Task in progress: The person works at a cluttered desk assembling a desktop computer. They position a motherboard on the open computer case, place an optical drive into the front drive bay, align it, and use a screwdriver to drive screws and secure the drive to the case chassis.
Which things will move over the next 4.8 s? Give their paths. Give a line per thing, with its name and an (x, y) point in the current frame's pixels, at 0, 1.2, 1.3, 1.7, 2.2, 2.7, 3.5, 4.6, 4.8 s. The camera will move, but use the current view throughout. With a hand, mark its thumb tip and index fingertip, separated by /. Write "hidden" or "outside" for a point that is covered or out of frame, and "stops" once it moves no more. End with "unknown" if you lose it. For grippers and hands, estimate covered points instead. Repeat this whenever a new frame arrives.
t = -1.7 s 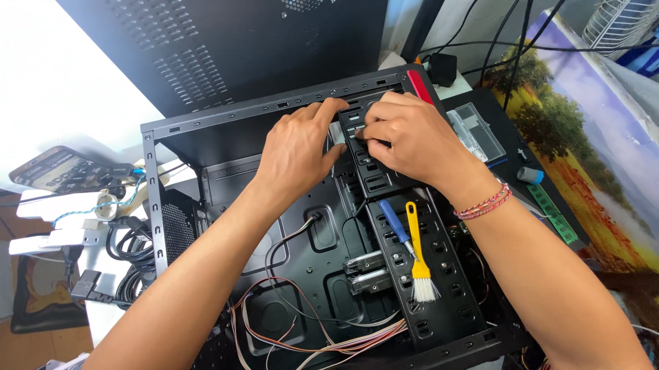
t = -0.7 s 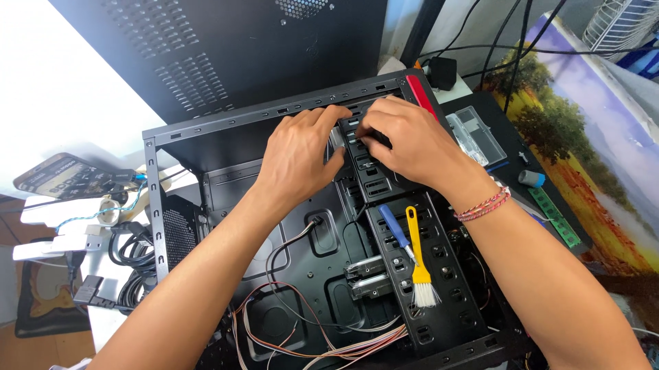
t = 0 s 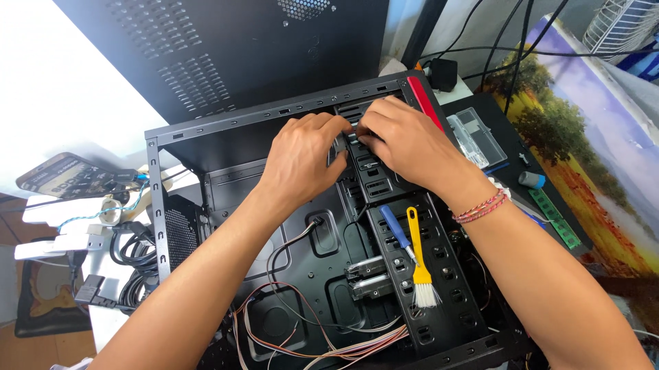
blue-handled screwdriver: (397, 231) (397, 231) (397, 231) (397, 229) (365, 163) (390, 106) (392, 125) (433, 109) (434, 109)
left hand: (341, 154)/(344, 130) (339, 153)/(341, 136) (341, 153)/(341, 136) (353, 161)/(351, 150) (340, 147)/(337, 123) (347, 135)/(349, 121) (339, 160)/(342, 122) stops
right hand: (363, 143)/(365, 133) (365, 140)/(366, 130) (367, 141)/(371, 131) (385, 237)/(414, 211) (375, 193)/(389, 188) (377, 120)/(383, 111) (386, 127)/(378, 114) (405, 105)/(428, 131) (405, 106)/(430, 131)

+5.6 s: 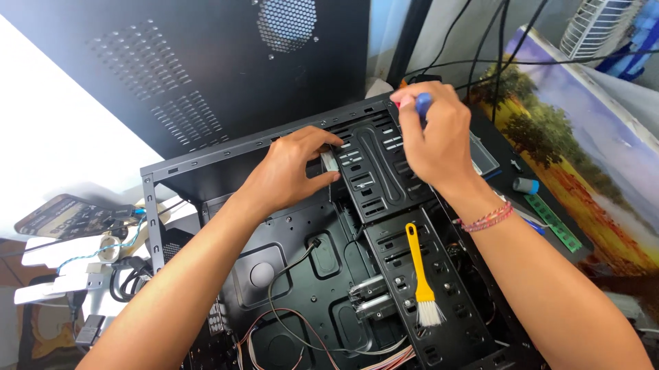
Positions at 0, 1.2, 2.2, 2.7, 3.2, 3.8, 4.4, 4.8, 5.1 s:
blue-handled screwdriver: (423, 107) (359, 164) (371, 142) (364, 128) (358, 131) stops
left hand: (338, 176)/(340, 143) (337, 178)/(341, 139) (336, 175)/(339, 145) (333, 169)/(335, 144) (334, 169)/(335, 143) (334, 170)/(335, 144) (339, 168)/(338, 152) (329, 135)/(331, 115) (331, 165)/(324, 125)
right hand: (406, 98)/(401, 96) (356, 167)/(354, 158) (371, 147)/(363, 138) (359, 124)/(359, 128) (349, 132)/(352, 133) (348, 135)/(354, 135) (347, 138)/(354, 139) (348, 145)/(344, 124) (350, 147)/(348, 102)

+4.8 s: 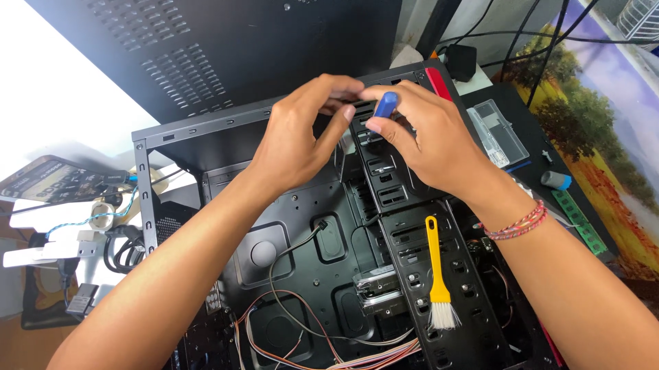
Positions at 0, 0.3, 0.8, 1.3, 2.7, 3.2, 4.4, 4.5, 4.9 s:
left hand: (350, 111)/(355, 88) (347, 146)/(344, 99) (357, 167)/(353, 111) (356, 166)/(353, 110) (352, 160)/(351, 119) stops
right hand: (371, 125)/(369, 100) (372, 127)/(376, 73) (387, 121)/(383, 90) (382, 117)/(375, 91) (386, 107)/(377, 83) (381, 113)/(371, 79) (378, 113)/(375, 85) (379, 113)/(377, 86) (381, 110)/(380, 81)

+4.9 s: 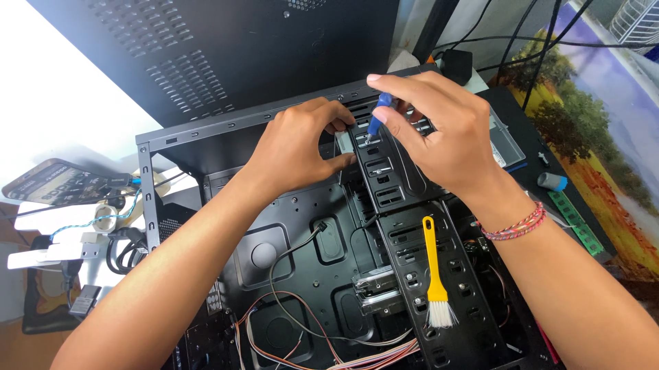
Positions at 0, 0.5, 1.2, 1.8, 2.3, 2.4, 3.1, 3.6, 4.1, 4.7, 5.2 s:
left hand: (351, 162)/(347, 124) (351, 163)/(347, 127) (352, 163)/(348, 125) (352, 162)/(348, 124) (363, 143)/(358, 112) (368, 143)/(361, 115) (380, 144)/(368, 119) (379, 138)/(367, 118) (374, 138)/(364, 119) (343, 159)/(345, 130) (345, 160)/(347, 129)
right hand: (378, 112)/(376, 84) (378, 112)/(376, 83) (378, 111)/(370, 89) (384, 109)/(373, 82) (385, 109)/(374, 85) (380, 111)/(377, 85) (379, 114)/(379, 100) (383, 111)/(382, 97) (386, 112)/(383, 98) (381, 111)/(376, 96) (382, 109)/(372, 90)

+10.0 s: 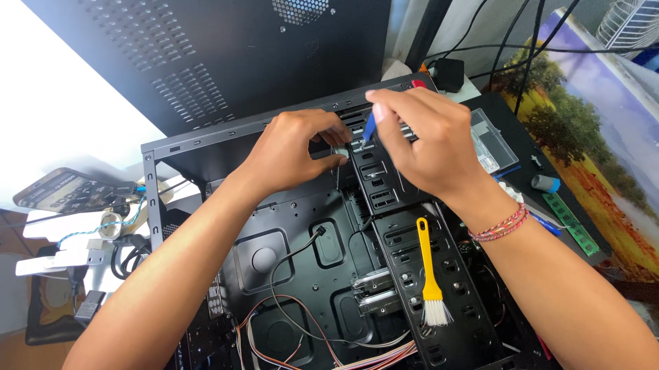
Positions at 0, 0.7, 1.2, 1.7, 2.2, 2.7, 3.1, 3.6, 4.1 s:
right hand: (377, 111)/(375, 96) (366, 120)/(372, 102) (368, 119)/(364, 94) (364, 124)/(372, 101) (373, 119)/(367, 98) (365, 123)/(361, 102) (362, 128)/(349, 95) (360, 127)/(349, 101) (359, 128)/(352, 103)

